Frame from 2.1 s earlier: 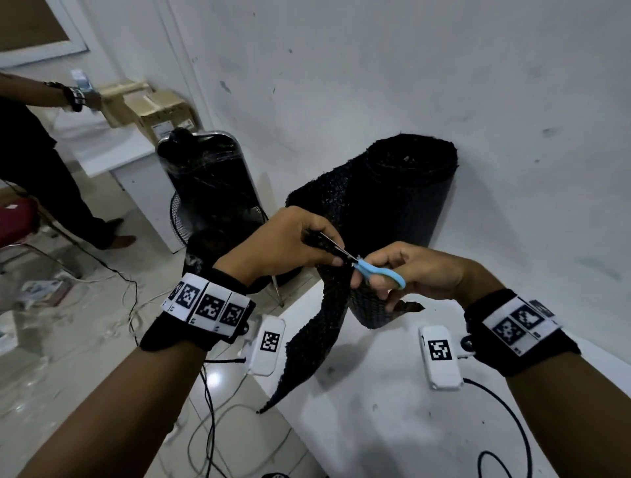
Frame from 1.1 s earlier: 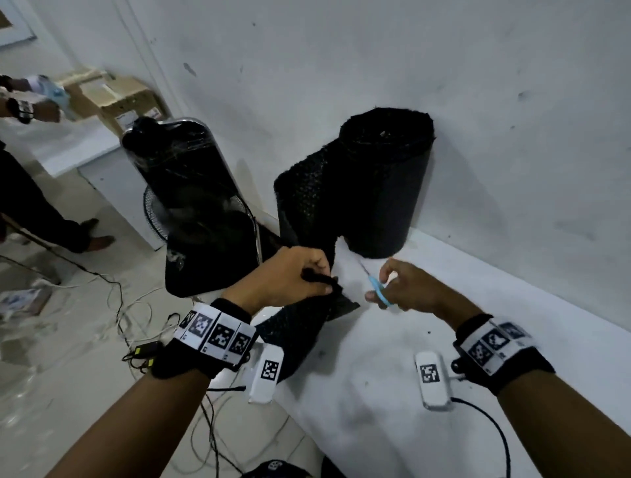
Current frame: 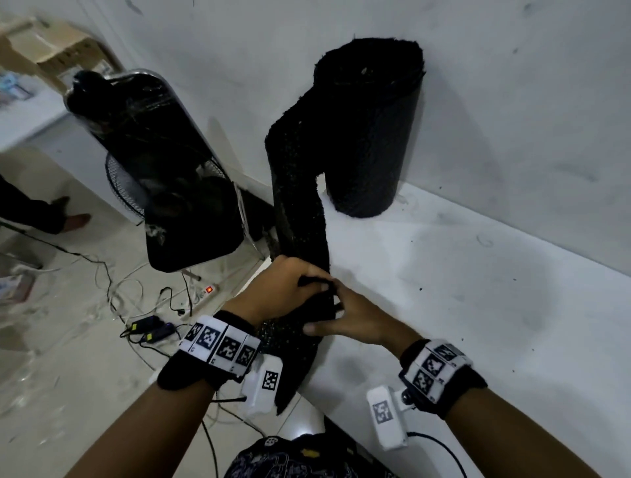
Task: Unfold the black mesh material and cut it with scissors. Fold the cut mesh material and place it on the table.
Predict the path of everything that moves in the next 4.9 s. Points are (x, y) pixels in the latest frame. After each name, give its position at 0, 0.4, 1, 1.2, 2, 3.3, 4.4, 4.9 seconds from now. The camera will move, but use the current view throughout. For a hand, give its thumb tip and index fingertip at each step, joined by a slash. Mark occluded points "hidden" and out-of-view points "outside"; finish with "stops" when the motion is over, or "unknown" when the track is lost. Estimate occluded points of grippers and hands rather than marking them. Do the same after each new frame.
roll of black mesh: (357, 133) (352, 146) stops
cut piece of black mesh: (296, 340) (328, 320) (502, 313) (583, 347) (614, 406) outside outside outside
left hand: (326, 285)/(337, 278) (328, 273)/(326, 233) (460, 312)/(468, 295) (537, 321)/(518, 273) (618, 348)/(616, 352) outside/(606, 319) outside outside
right hand: (310, 323)/(311, 286) (365, 292)/(366, 268) (617, 324)/(622, 281) outside outside outside outside outside

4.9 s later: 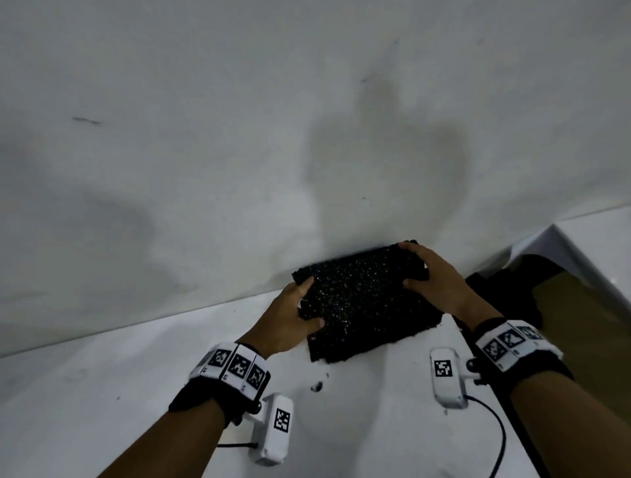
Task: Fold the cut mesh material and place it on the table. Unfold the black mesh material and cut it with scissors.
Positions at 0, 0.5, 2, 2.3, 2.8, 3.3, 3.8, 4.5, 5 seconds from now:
left hand: (324, 319)/(312, 275) (336, 296)/(322, 271) (347, 315)/(323, 276) (292, 338)/(270, 296) outside outside outside unknown
right hand: (404, 283)/(399, 246) (398, 286)/(393, 253) (366, 288)/(375, 280) (325, 330)/(333, 289) outside outside outside outside unknown

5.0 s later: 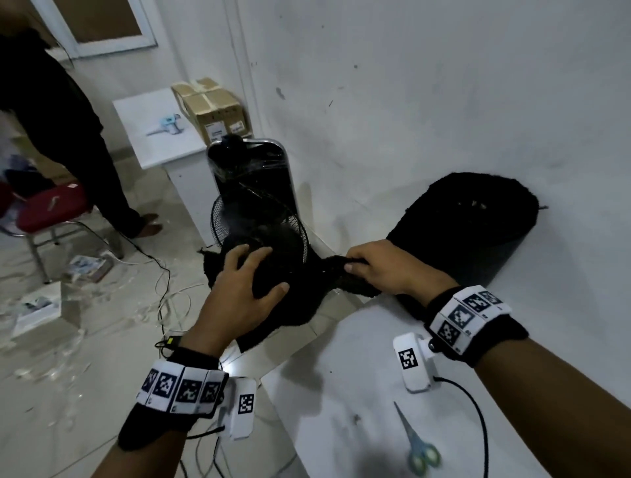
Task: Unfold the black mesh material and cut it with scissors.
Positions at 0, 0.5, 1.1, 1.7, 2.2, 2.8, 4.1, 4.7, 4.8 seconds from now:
roll of black mesh: (458, 237) (456, 242) (454, 244) (455, 240) (444, 246) (442, 247) (447, 236) stops
left hand: (289, 288)/(274, 252) (330, 303)/(325, 289) (305, 282)/(312, 281) (272, 280)/(271, 292) (263, 296)/(262, 291) (303, 276)/(306, 271) (426, 286)/(425, 280) (421, 278)/(443, 251) (440, 310)/(456, 287)
right hand: (344, 268)/(352, 276) (332, 285)/(332, 287) (340, 349)/(346, 347) (334, 378)/(327, 366) (412, 354)/(416, 344) (474, 325)/(473, 322) (508, 331)/(509, 326) (458, 339)/(460, 339) (450, 336)/(452, 335)

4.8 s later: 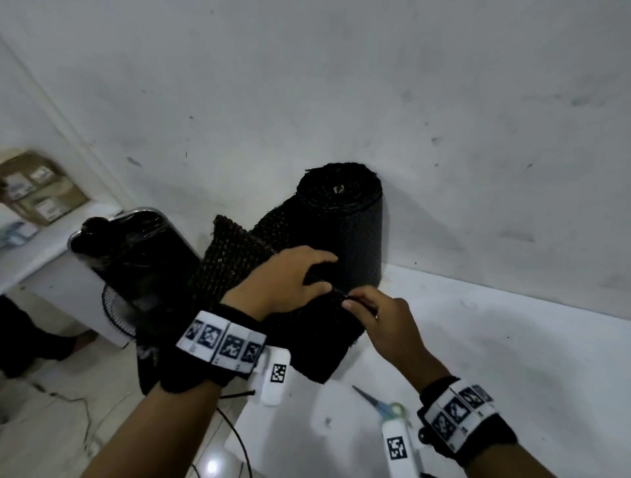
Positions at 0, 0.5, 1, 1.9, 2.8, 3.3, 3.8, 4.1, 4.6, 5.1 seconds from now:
blue-handled scissors: (383, 407) (381, 408) (379, 393) (336, 312) (340, 296) (348, 295) (347, 292) (346, 289) (345, 286) (340, 282)
left hand: (328, 287)/(334, 263) (315, 311)/(321, 305) (311, 314)/(315, 301) (296, 267)/(300, 251) (310, 255)/(309, 239) (316, 257)/(312, 240) (321, 259)/(316, 242) (325, 259)/(319, 243) (329, 266)/(324, 248) (332, 267)/(327, 245)
right hand: (345, 304)/(348, 302) (389, 416)/(392, 411) (383, 406)/(384, 399) (353, 328)/(331, 314) (353, 307)/(335, 306) (363, 308)/(343, 308) (361, 308)/(345, 306) (359, 305)/(344, 305) (358, 300)/(342, 300) (356, 300)/(341, 296)

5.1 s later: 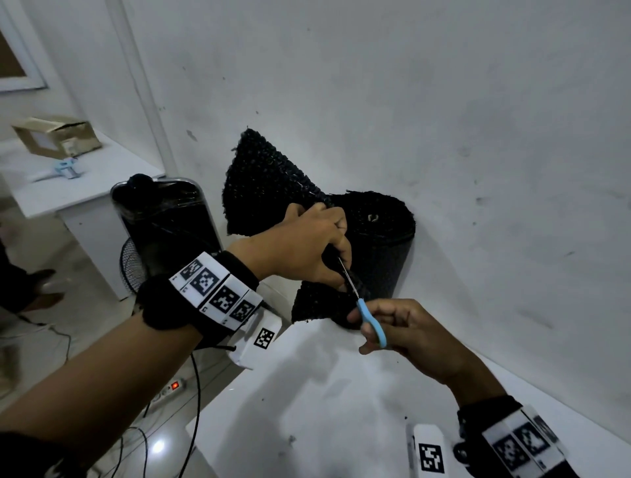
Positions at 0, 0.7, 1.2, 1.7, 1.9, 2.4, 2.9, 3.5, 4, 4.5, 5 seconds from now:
blue-handled scissors: (363, 306) (374, 309) (380, 315) (381, 320) (378, 318) (379, 313) (390, 334) (386, 335) (384, 343) (375, 338) (378, 341)
roll of black mesh: (371, 250) (373, 249) (372, 247) (373, 247) (374, 247) (378, 239) (369, 246) (364, 248) (361, 250) stops
left hand: (349, 289)/(350, 267) (356, 291)/(358, 277) (347, 284)/(357, 263) (348, 296)/(353, 283) (351, 298)/(356, 284) (363, 306)/(367, 288) (353, 315)/(359, 299) (351, 320)/(356, 308) (343, 324)/(350, 313) (347, 326)/(351, 313) (339, 327)/(348, 306)
right hand: (363, 329)/(350, 320) (375, 325)/(357, 322) (383, 336)/(366, 333) (383, 341)/(366, 335) (381, 339)/(364, 333) (379, 328)/(362, 327) (395, 353)/(375, 350) (392, 355)/(373, 352) (392, 363)/(372, 360) (381, 360)/(362, 359) (385, 361)/(364, 361)

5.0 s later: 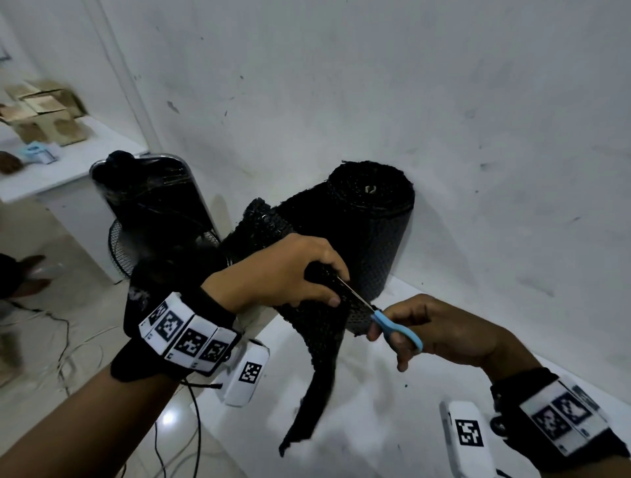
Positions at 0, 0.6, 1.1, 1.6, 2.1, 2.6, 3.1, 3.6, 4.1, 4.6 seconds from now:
blue-handled scissors: (382, 317) (373, 312) (379, 319) (382, 332) (379, 330) (383, 338) (373, 332) (377, 326) (375, 324) (375, 319)
left hand: (340, 305)/(349, 283) (347, 304)/(350, 295) (335, 298)/(342, 275) (333, 304)/(337, 295) (337, 318)/(340, 303) (339, 322)/(341, 302) (351, 328)/(349, 309) (345, 317)/(349, 304) (347, 323)/(354, 303) (351, 320)/(354, 305)
right hand: (389, 338)/(367, 338) (378, 330)/(358, 332) (384, 342)/(365, 338) (390, 348)/(367, 350) (386, 346)/(363, 347) (390, 351)/(367, 355) (377, 347)/(353, 348) (383, 340)/(361, 341) (381, 341)/(360, 340) (381, 332)/(359, 333)

